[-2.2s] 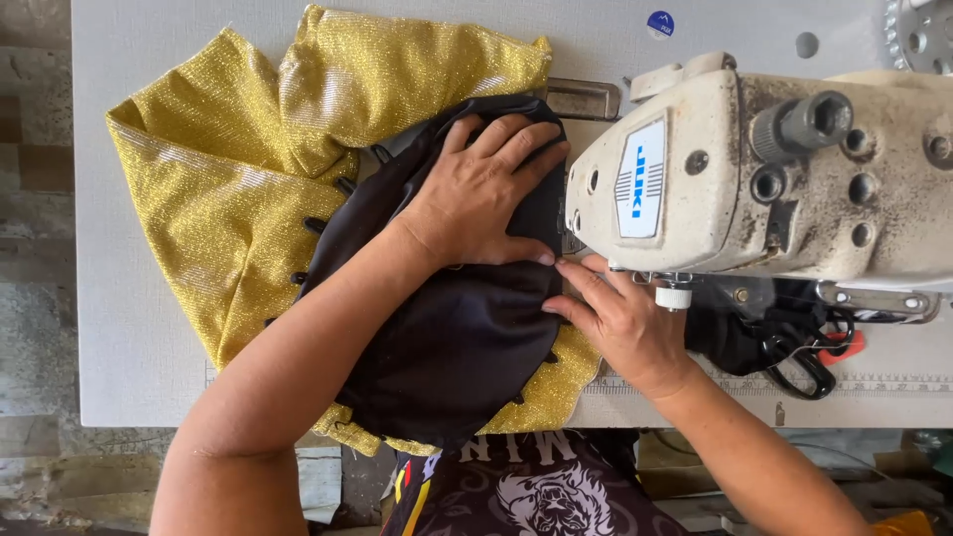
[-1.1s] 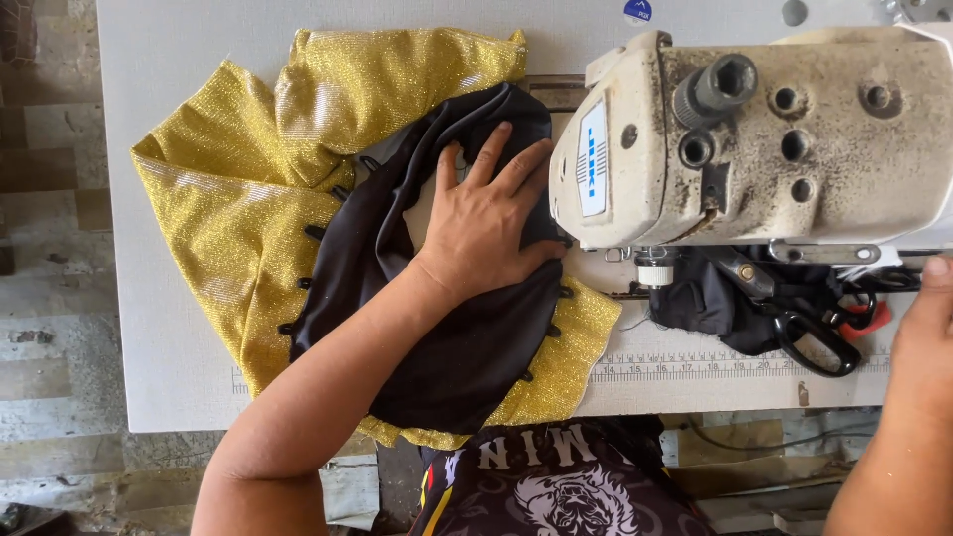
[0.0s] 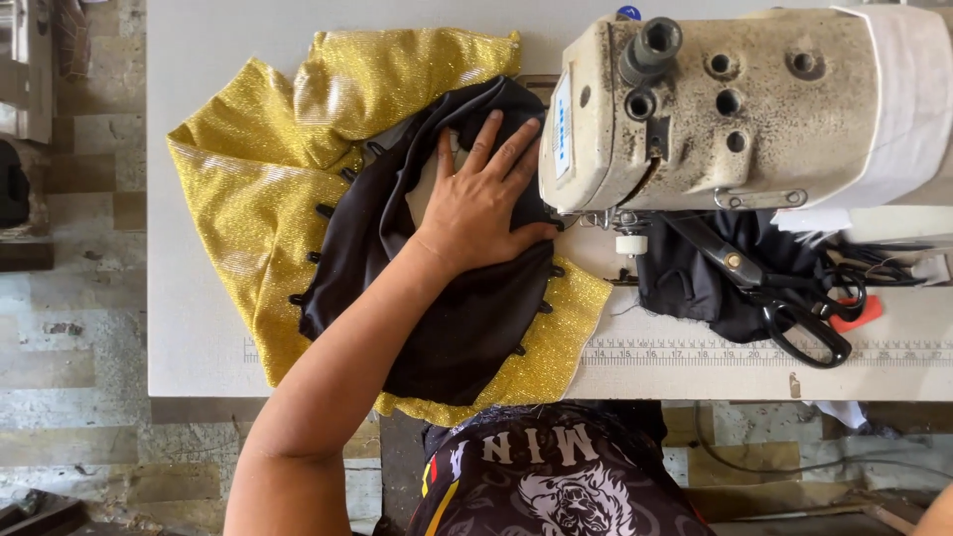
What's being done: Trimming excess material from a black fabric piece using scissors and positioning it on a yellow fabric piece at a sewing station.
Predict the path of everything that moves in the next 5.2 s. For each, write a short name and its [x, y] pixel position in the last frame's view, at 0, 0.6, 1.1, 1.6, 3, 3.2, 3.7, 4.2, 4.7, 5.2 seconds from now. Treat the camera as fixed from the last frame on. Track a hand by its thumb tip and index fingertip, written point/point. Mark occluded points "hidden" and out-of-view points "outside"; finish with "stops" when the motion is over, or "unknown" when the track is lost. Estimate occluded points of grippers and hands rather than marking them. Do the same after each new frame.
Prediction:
black satin fabric piece: [439, 275] [379, 319] [353, 362] [378, 326] [364, 328] [363, 325] [363, 323] [363, 321] [359, 325] [359, 333]
glittery yellow fabric piece: [298, 179] [260, 205] [197, 266] [204, 234] [195, 246] stops
large black scissors: [737, 264] [737, 264] [737, 264] [705, 289] [506, 371] [469, 352] [445, 336] [452, 334] [467, 332] [471, 305]
left hand: [559, 238]/[544, 138] [481, 302]/[446, 198] [374, 211]/[382, 184] [421, 228]/[404, 206] [400, 237]/[391, 187] [398, 237]/[383, 189] [400, 236]/[376, 192] [402, 234]/[376, 192] [397, 229]/[374, 185] [397, 227]/[368, 189]

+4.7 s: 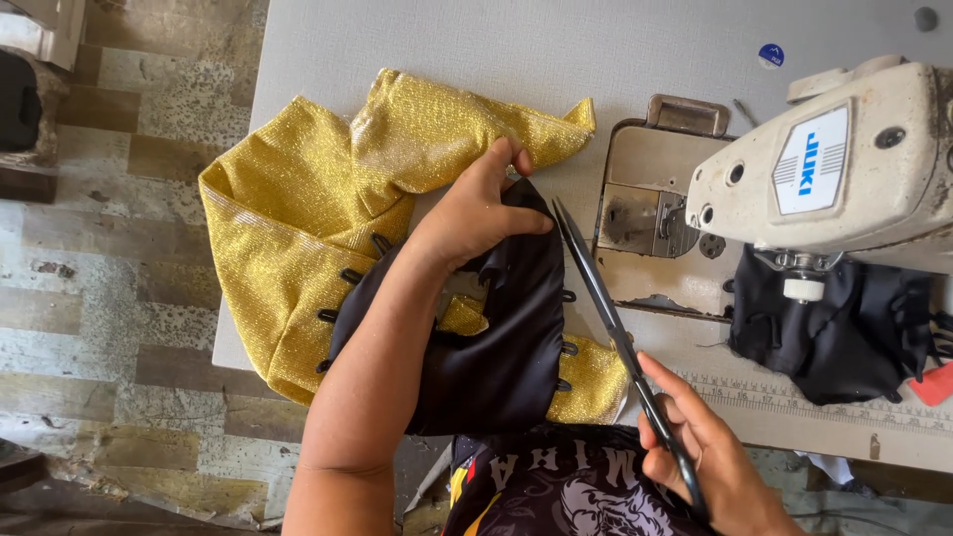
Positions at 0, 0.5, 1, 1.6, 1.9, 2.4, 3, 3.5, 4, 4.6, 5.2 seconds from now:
large black scissors: [622, 345] [629, 319] [640, 312] [628, 328] [625, 316] [631, 318] [628, 314] [648, 311] [635, 330] [622, 313] [622, 317]
right hand: [641, 457]/[644, 360] [598, 425]/[648, 345] [627, 417]/[657, 331] [598, 428]/[648, 353] [606, 408]/[648, 340] [614, 411]/[655, 344] [612, 411]/[652, 339] [626, 415]/[669, 343] [614, 432]/[660, 355] [608, 413]/[645, 338] [607, 416]/[647, 342]

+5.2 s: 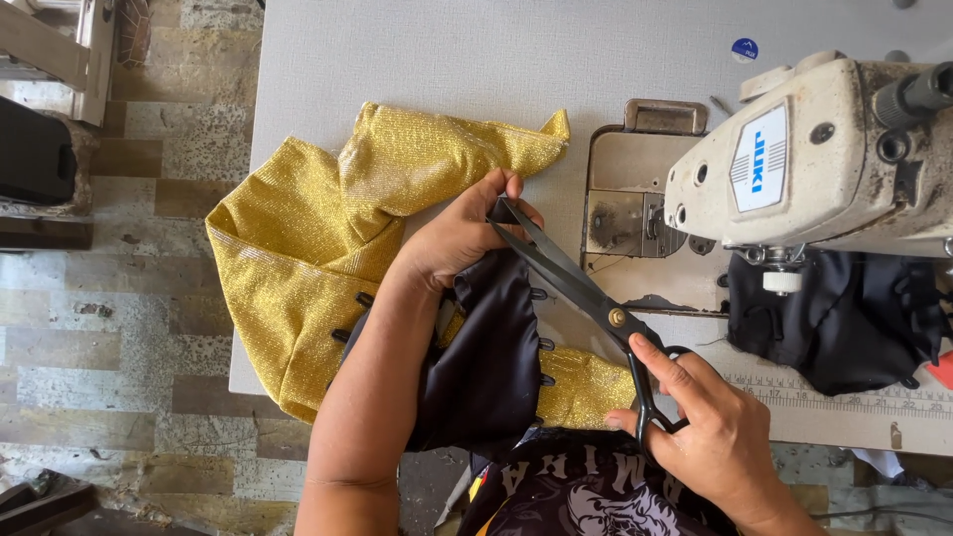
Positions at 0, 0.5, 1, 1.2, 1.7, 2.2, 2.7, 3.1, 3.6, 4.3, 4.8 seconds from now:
black satin fabric piece: [476, 345] [477, 346] [482, 345] [480, 343] [479, 346] [478, 346] [473, 347] [475, 350] [488, 338] [507, 337] [512, 343]
large black scissors: [616, 317] [618, 317] [634, 303] [652, 318] [662, 344] [677, 358] [649, 374] [623, 353] [651, 331] [650, 319] [652, 323]
left hand: [526, 236]/[511, 199] [531, 236]/[512, 199] [535, 235]/[508, 200] [532, 233]/[508, 201] [535, 306]/[554, 237] [546, 300]/[520, 266] [531, 284]/[538, 229] [535, 274]/[531, 217] [560, 241]/[532, 186] [576, 248]/[550, 184] [583, 251]/[555, 188]
right hand: [608, 416]/[640, 340] [611, 411]/[641, 340] [628, 403]/[655, 335] [654, 422]/[676, 336] [693, 458]/[691, 369] [700, 481]/[708, 384] [644, 478]/[671, 393] [607, 453]/[643, 373] [642, 452]/[673, 357] [635, 427]/[667, 347] [638, 438]/[667, 354]

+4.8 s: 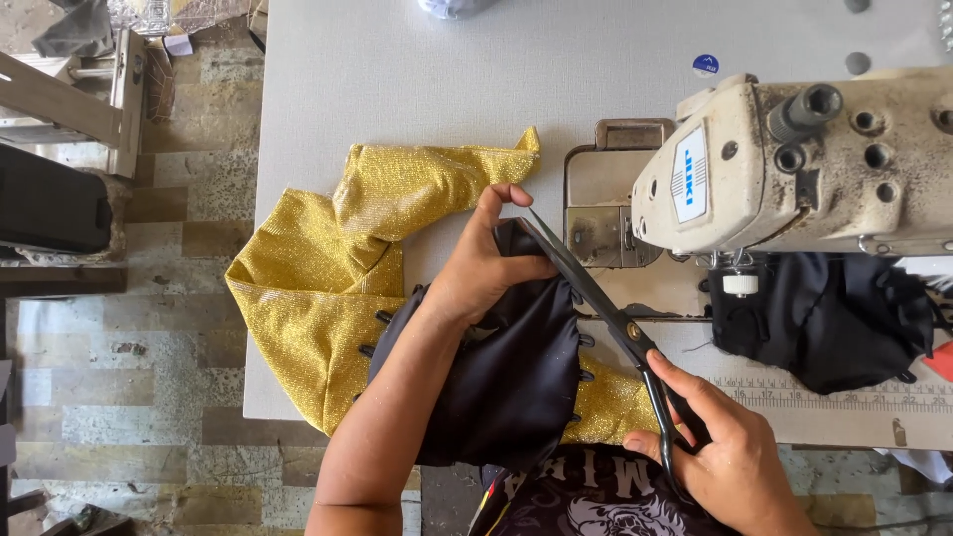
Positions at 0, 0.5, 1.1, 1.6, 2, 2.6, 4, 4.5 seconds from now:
black satin fabric piece: [494, 357] [495, 353] [500, 361] [505, 357] [531, 359] [523, 329] [521, 283] [521, 276]
large black scissors: [631, 331] [650, 341] [635, 332] [655, 346] [868, 327] [881, 308] stops
left hand: [556, 267]/[526, 210] [543, 256]/[525, 206] [557, 264]/[530, 216] [550, 258]/[529, 213] [562, 248]/[559, 242] [542, 223]/[550, 210] [523, 228]/[528, 210] [508, 221]/[512, 214]
right hand: [630, 445]/[651, 360] [651, 459]/[668, 367] [626, 441]/[655, 358] [662, 454]/[683, 376] [841, 419]/[882, 404] [732, 395]/[724, 377] [565, 254]/[564, 263] [555, 269]/[550, 265]

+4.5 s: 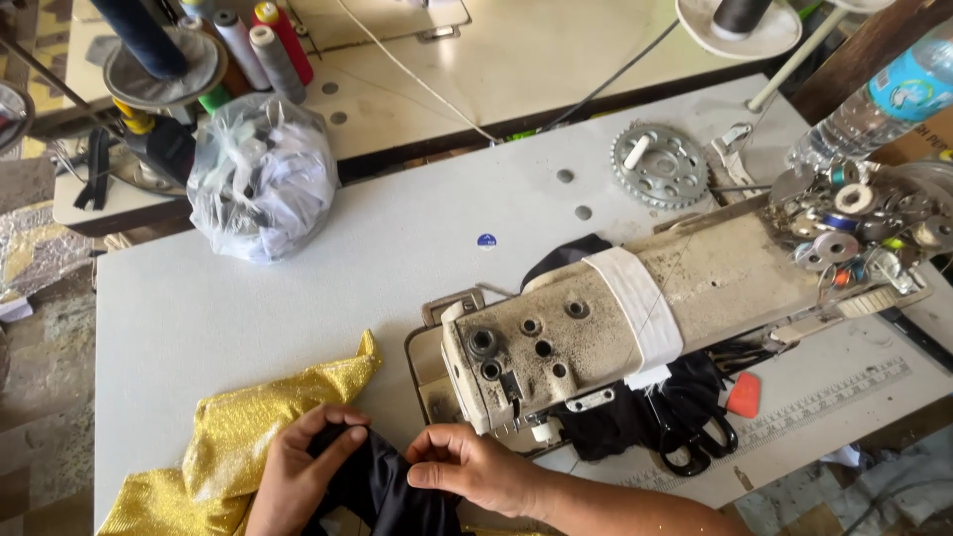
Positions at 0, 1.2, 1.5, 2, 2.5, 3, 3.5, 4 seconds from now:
left hand: [363, 434]/[366, 425] [357, 420]/[364, 413] [356, 419]/[361, 413] [358, 412]/[361, 409] stops

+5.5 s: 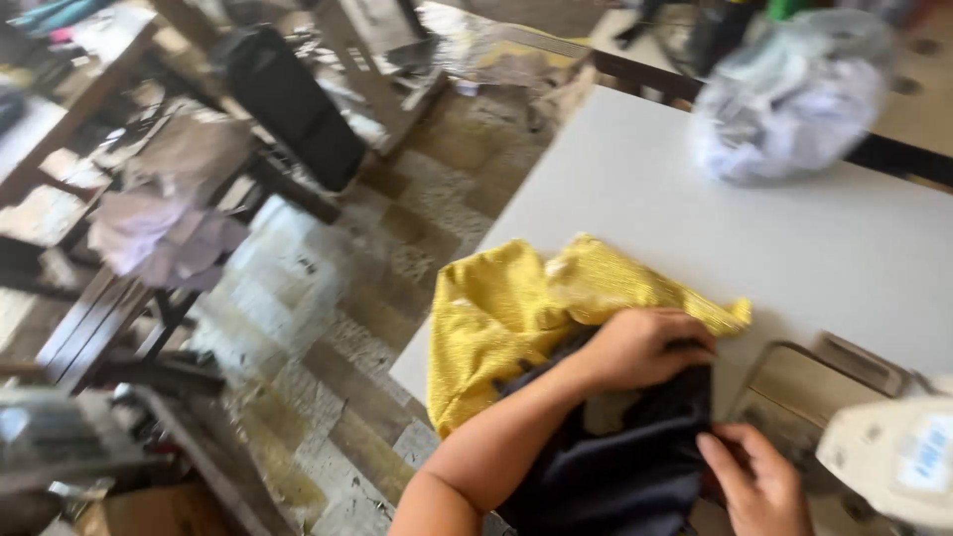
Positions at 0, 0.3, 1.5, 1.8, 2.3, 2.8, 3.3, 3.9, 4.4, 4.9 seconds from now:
black satin fabric piece: [618, 454] [623, 445] [617, 452] [619, 452] [617, 449] [618, 447] [616, 448] [632, 453] [622, 457] [602, 475]
left hand: [710, 358]/[714, 349] [706, 358]/[710, 348] [708, 368]/[718, 359] [715, 372]/[724, 356] [714, 358]/[721, 344] [713, 357]/[719, 344] [711, 357]/[716, 339] [711, 347]/[685, 313] [727, 390]/[729, 348] [728, 426]/[744, 396]
right hand: [706, 441]/[705, 436] [705, 439]/[703, 435] [709, 439]/[705, 435] [714, 436]/[713, 440] [708, 441]/[702, 432] [716, 438]/[707, 435] [718, 439]/[716, 448] [725, 440]/[726, 440] [725, 430]/[723, 419] [740, 432]/[745, 429]

